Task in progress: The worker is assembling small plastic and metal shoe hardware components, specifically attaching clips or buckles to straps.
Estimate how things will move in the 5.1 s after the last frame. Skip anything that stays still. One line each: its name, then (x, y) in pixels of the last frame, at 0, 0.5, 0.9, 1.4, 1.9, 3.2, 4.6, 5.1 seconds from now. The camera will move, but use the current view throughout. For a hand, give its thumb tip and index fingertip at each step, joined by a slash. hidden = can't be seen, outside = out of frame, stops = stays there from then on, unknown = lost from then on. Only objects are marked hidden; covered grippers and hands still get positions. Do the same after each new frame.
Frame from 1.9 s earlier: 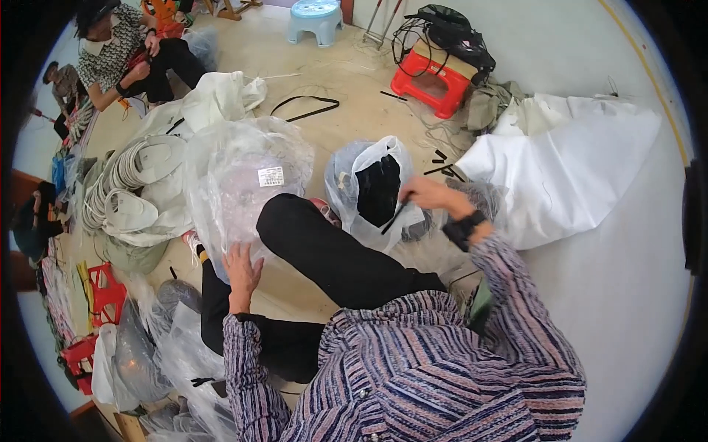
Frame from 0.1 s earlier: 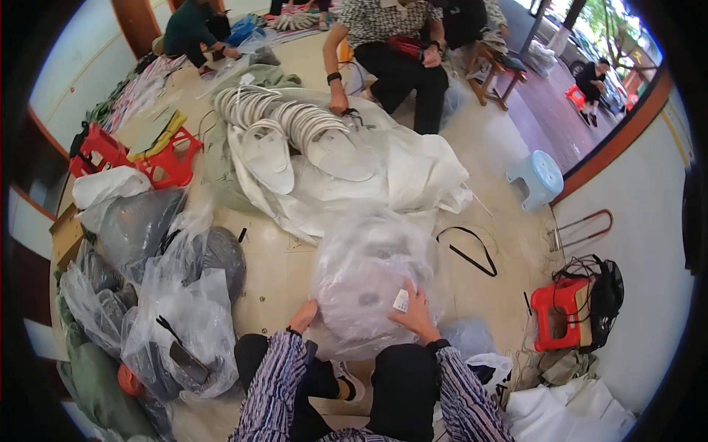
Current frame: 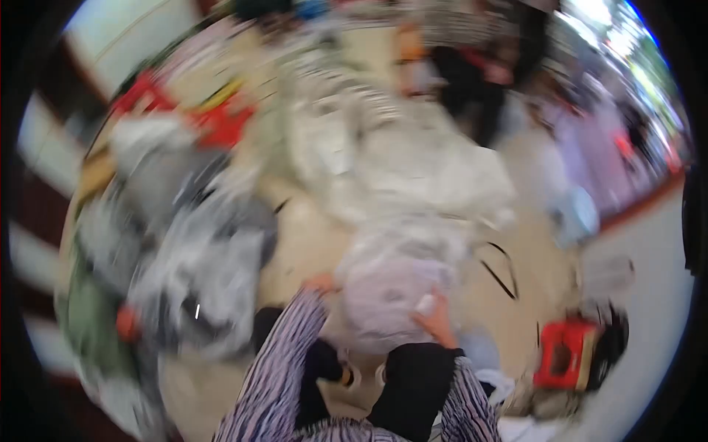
large clear plastic bag with pink roll: (398, 285) (420, 285) stops
pair of black straps with buckles: (221, 272) (205, 271) (214, 269) (215, 254) hidden hidden hidden hidden
left hand: (339, 277)/(341, 276) (228, 278)/(223, 279) (230, 283)/(227, 283) (233, 274)/(235, 272) (266, 299)/(269, 296) (259, 304)/(262, 298) (257, 322)/(259, 319) (263, 316)/(266, 313)
right hand: (413, 316)/(434, 287) (477, 335)/(487, 323) (502, 340)/(510, 332) (506, 341)/(509, 334) (497, 421)/(495, 420) outside outside outside

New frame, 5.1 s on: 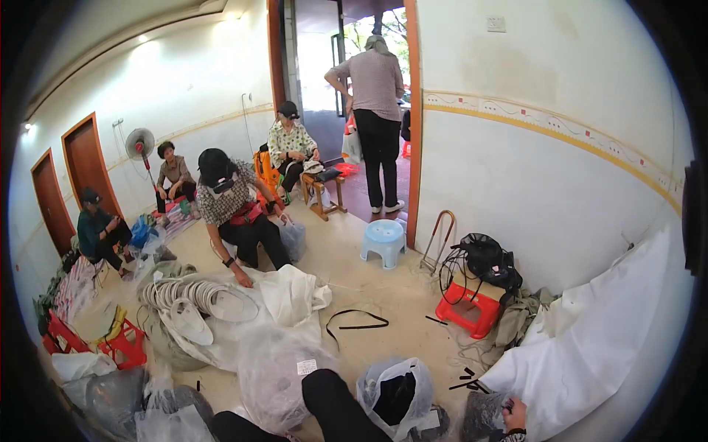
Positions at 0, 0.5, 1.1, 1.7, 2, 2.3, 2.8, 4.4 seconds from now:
short black strap: hidden hidden hidden hidden hidden hidden (351, 376) (324, 412)
left hand: outside (244, 433)/(240, 427) (239, 437)/(234, 432) (237, 436)/(232, 430) (246, 428)/(242, 422) (249, 426)/(246, 420) (263, 409)/(262, 404) (285, 385)/(284, 380)
right hand: (508, 409)/(512, 403) (285, 358)/(287, 361) (294, 373)/(291, 366) (358, 343)/(359, 346) (401, 390)/(404, 389) (403, 383)/(411, 385) (354, 382)/(351, 368) (321, 410)/(319, 404)

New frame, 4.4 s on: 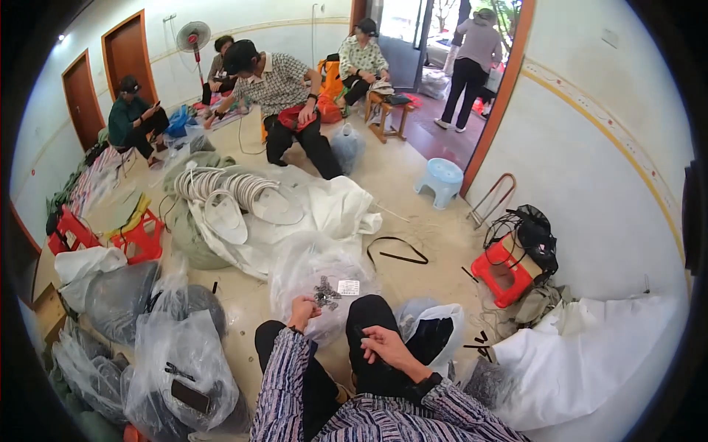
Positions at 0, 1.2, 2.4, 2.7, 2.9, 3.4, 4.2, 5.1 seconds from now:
short black strap: (366, 344) (329, 355) (326, 378) (332, 387) (334, 392) (344, 418) (349, 428) hidden
small metal buckle: hidden (316, 349) (340, 379) (345, 388) (348, 394) (359, 417) (366, 425) hidden
left hand: (315, 303)/(315, 297) (308, 349)/(311, 339) (336, 385)/(334, 372) (343, 393)/(342, 380) (345, 398)/(345, 386) (353, 422)/(354, 410) (364, 433)/(362, 421) (351, 405)/(348, 400)
right hand: (365, 341)/(362, 333) (342, 360)/(333, 354) (349, 379)/(349, 388) (352, 386)/(353, 396) (356, 392)/(357, 401) (364, 416)/(367, 425) (368, 424)/(373, 428) (349, 403)/(356, 399)

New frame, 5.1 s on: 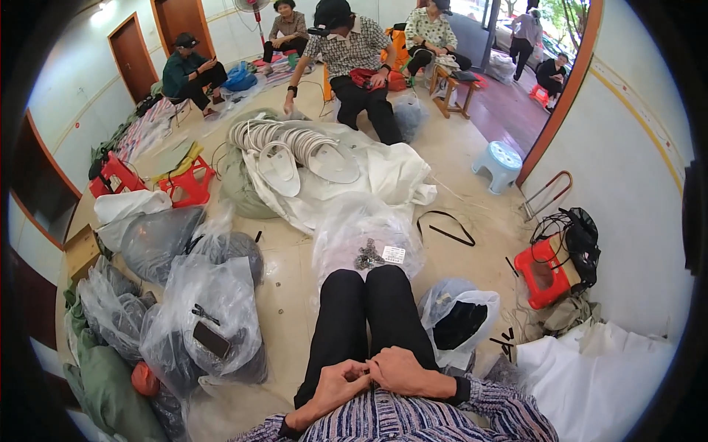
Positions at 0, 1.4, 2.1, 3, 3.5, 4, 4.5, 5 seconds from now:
short black strap: hidden (374, 342) (371, 347) (366, 355) (363, 359) (361, 365) (365, 367) (375, 348)
left hand: (370, 375)/(368, 369) (360, 348)/(364, 345) (360, 351)/(361, 351) (361, 361)/(364, 352) (360, 354)/(367, 344) (367, 358)/(371, 348) (364, 364)/(370, 352) (371, 355)/(370, 342)
right hand: (367, 372)/(376, 369) (372, 330)/(378, 355) (365, 340)/(370, 360) (362, 367)/(369, 364) (369, 352)/(373, 347) (368, 356)/(371, 352) (373, 356)/(377, 353) (376, 347)/(379, 342)

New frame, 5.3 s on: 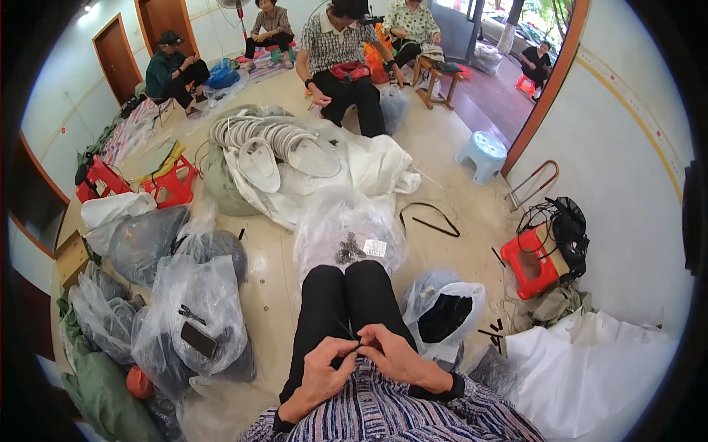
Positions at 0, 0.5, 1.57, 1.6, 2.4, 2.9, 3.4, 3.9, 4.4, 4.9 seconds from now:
short black strap: (355, 343) hidden (361, 368) (358, 364) (338, 352) (341, 354) (344, 353) (353, 354) (358, 358) (347, 361)
left hand: (354, 355)/(354, 344) (358, 363)/(361, 356) (351, 370)/(354, 362) (351, 365)/(354, 356) (352, 358)/(349, 347) (353, 360)/(349, 348) (358, 362)/(356, 351) (363, 364)/(361, 354) (369, 370)/(368, 360) (355, 366)/(356, 355)
right hand: (362, 348)/(364, 340) (365, 362)/(369, 355) (369, 369)/(369, 364) (368, 366)/(368, 362) (354, 350)/(349, 349) (357, 350)/(361, 346) (360, 352)/(357, 350) (364, 348)/(359, 350) (375, 363)/(371, 362) (356, 361)/(356, 356)

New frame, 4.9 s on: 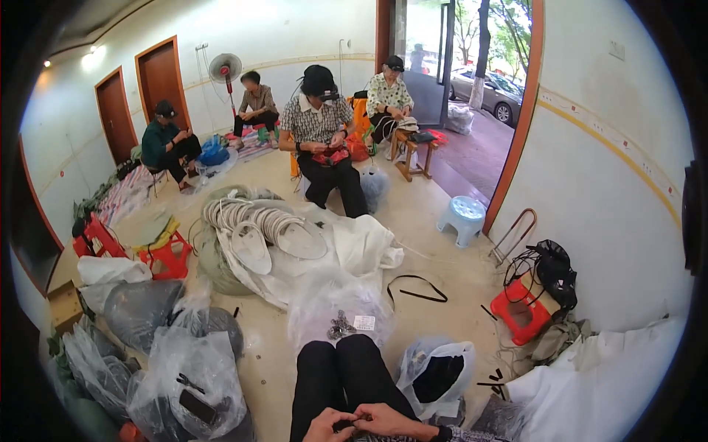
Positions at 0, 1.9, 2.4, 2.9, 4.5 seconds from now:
pair of black straps with buckles: (190, 383) (247, 316) (364, 226) (396, 320) (390, 371)
left hand: (352, 428)/(353, 418) (258, 334)/(260, 332) (368, 252)/(372, 242) (384, 346)/(391, 343) (320, 364)/(320, 361)
right hand: (354, 424)/(354, 420) (329, 421)/(327, 417) (341, 387)/(341, 385) (397, 333)/(386, 337) (404, 374)/(406, 380)

